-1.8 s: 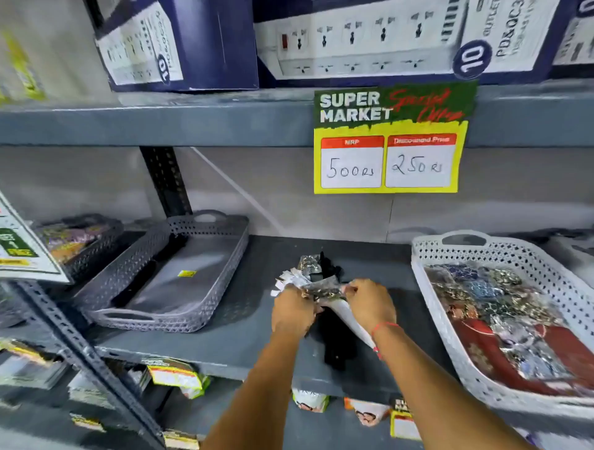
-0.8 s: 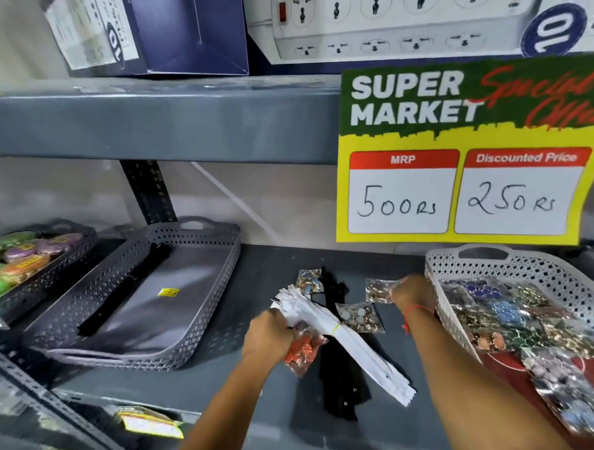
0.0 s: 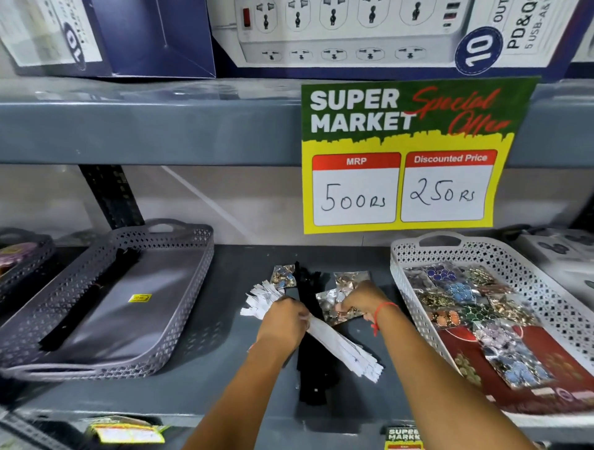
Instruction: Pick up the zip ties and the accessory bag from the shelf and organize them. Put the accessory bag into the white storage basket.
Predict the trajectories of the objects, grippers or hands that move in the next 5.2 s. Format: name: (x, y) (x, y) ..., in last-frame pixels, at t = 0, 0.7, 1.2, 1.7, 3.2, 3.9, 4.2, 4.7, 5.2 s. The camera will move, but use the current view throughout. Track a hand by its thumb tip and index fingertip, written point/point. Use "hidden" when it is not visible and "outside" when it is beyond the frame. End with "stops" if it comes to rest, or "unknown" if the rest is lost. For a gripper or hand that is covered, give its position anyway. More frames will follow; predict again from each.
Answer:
white zipper bundle: (316, 327) (316, 327) (316, 327) (306, 324) (320, 300) (222, 320) (223, 324) (222, 326) (218, 322)
black zipper bundle: (313, 347) (313, 347) (313, 347) (313, 347) (315, 317) (224, 327) (226, 306) (231, 298) (216, 325)
clear bag of white accessories: (336, 304) (373, 331) stops
clear bag of orange accessories: (258, 346) (278, 342) (280, 328) (401, 344) (398, 374) stops
clear bag of blue and gold accessories: (284, 276) (284, 276) (284, 276) (284, 276) (284, 276) (284, 276) (284, 277) (276, 286) (320, 354)
left hand: (295, 320)/(302, 317) (264, 344)/(247, 325) (270, 349)/(264, 336) (329, 347)/(346, 326) (311, 322)/(320, 312) (204, 338)/(212, 343) (195, 339)/(207, 331) (224, 326)/(235, 318) (302, 352)/(306, 348)
right hand: (340, 311)/(348, 306) (387, 320)/(388, 277) (314, 298)/(323, 301) (410, 339)/(403, 334) (316, 299)/(331, 315) (211, 316)/(223, 334) (290, 272)/(310, 271) (289, 292)/(291, 286) (329, 348)/(334, 338)

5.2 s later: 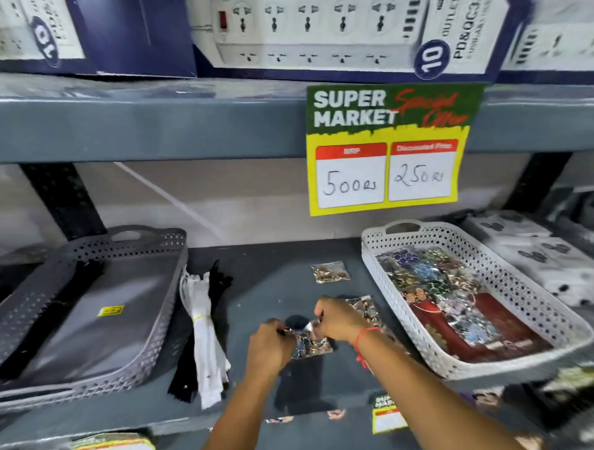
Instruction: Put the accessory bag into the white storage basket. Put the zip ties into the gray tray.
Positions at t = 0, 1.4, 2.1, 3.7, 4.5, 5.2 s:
clear bag of gold accessories: (330, 272) (330, 272) (330, 272) (331, 272) (364, 236) (504, 327)
clear bag of white accessories: (364, 309) (360, 303) (449, 333) (440, 346) stops
clear bag of orange accessories: (369, 357) (369, 357) (383, 350) (490, 303) stops
clear bag of blue and gold accessories: (307, 341) (422, 312) stops
left hand: (290, 342)/(292, 338) (349, 300)/(345, 288) (375, 356)/(357, 339) (312, 275)/(312, 279) (354, 242)/(360, 238) (493, 339)/(479, 328)
right hand: (315, 335)/(318, 325) (396, 272)/(398, 266) (439, 341)/(438, 314) (362, 242)/(359, 241) (389, 232)/(393, 225) (524, 313)/(517, 306)

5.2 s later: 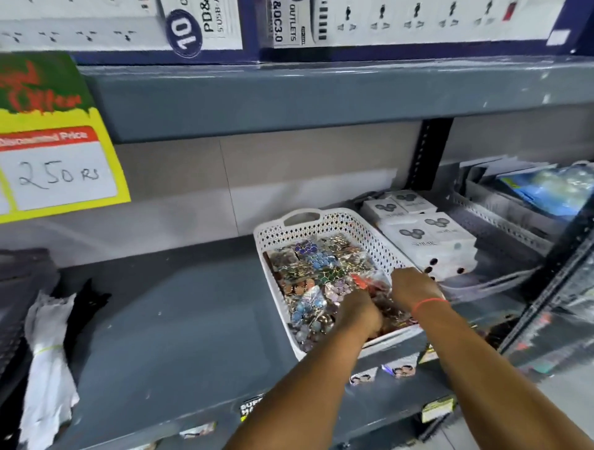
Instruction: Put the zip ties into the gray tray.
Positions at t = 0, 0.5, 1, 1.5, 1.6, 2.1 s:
white zipper bundle: (48, 357) (48, 357) (48, 366) outside outside outside
black zipper bundle: (72, 329) (72, 329) (48, 353) outside outside outside
left hand: (372, 321)/(363, 311) (134, 307)/(144, 301) (23, 398)/(16, 413) outside outside outside
right hand: (400, 291)/(399, 284) (219, 262)/(213, 267) (51, 379)/(41, 385) outside outside outside

